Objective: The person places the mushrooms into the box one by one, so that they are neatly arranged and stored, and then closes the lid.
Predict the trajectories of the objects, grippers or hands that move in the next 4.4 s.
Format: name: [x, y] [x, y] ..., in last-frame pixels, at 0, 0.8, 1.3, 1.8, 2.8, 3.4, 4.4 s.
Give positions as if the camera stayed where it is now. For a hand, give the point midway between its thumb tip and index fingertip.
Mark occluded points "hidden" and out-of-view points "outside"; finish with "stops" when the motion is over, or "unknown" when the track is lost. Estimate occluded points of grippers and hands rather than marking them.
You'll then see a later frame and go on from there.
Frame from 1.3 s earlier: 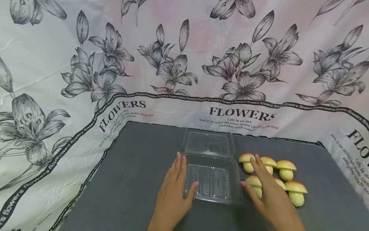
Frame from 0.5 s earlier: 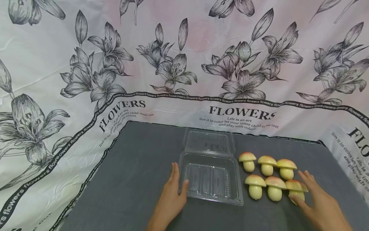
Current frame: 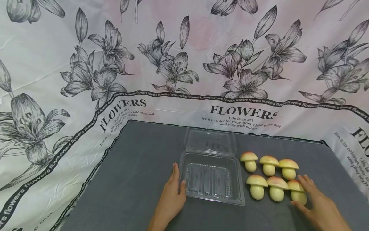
yellow mushroom with reddish cap: [298, 191] [303, 191] [297, 179] [275, 170] [233, 162] [218, 162] [202, 166]
right hand: [295, 186] [302, 190] [297, 177] [276, 170] [235, 162] [220, 162] [204, 166]

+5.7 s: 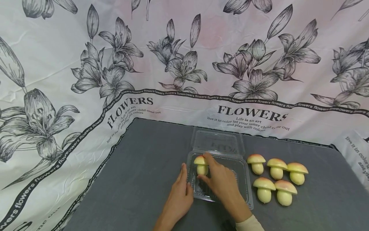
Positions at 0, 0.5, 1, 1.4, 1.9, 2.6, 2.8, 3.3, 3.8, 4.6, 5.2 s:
right hand: [204, 165] [202, 165] [202, 165] [201, 165] [203, 164] [220, 156] [226, 155] [242, 155] [262, 160] [282, 177] [284, 187]

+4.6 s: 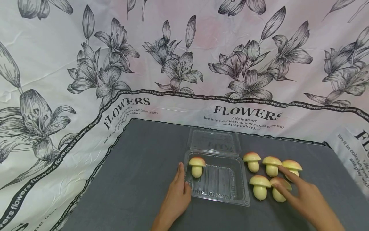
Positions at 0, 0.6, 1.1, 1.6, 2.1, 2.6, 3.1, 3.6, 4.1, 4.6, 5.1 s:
yellow mushroom with pale pink cap: [280, 190] [280, 190] [280, 189] [280, 189] [281, 190] [284, 187] [282, 181] [274, 174] [261, 171] [244, 166] [229, 169]
right hand: [277, 174] [279, 184] [279, 187] [279, 186] [280, 186] [285, 185] [284, 180] [276, 174] [264, 171] [247, 168] [232, 168]

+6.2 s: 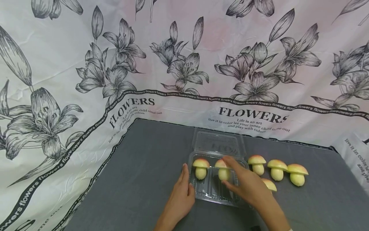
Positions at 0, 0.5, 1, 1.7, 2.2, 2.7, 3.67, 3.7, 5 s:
right hand: [225, 169] [222, 169] [220, 169] [219, 170] [219, 170] [219, 170] [226, 165] [226, 165] [257, 166]

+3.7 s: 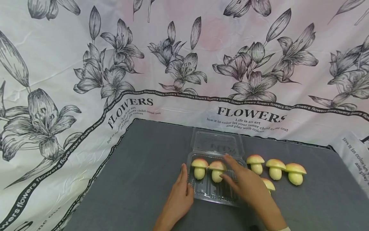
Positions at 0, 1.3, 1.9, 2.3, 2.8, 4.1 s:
right hand: [225, 165] [255, 166] [263, 175] [263, 183] [262, 187] [264, 188]

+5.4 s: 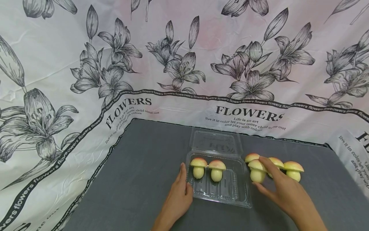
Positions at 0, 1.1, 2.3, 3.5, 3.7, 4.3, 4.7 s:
yellow mushroom with yellowish cap: [258, 171] [241, 167] [233, 169] [230, 171] stops
right hand: [260, 172] [242, 168] [233, 168] [230, 170] stops

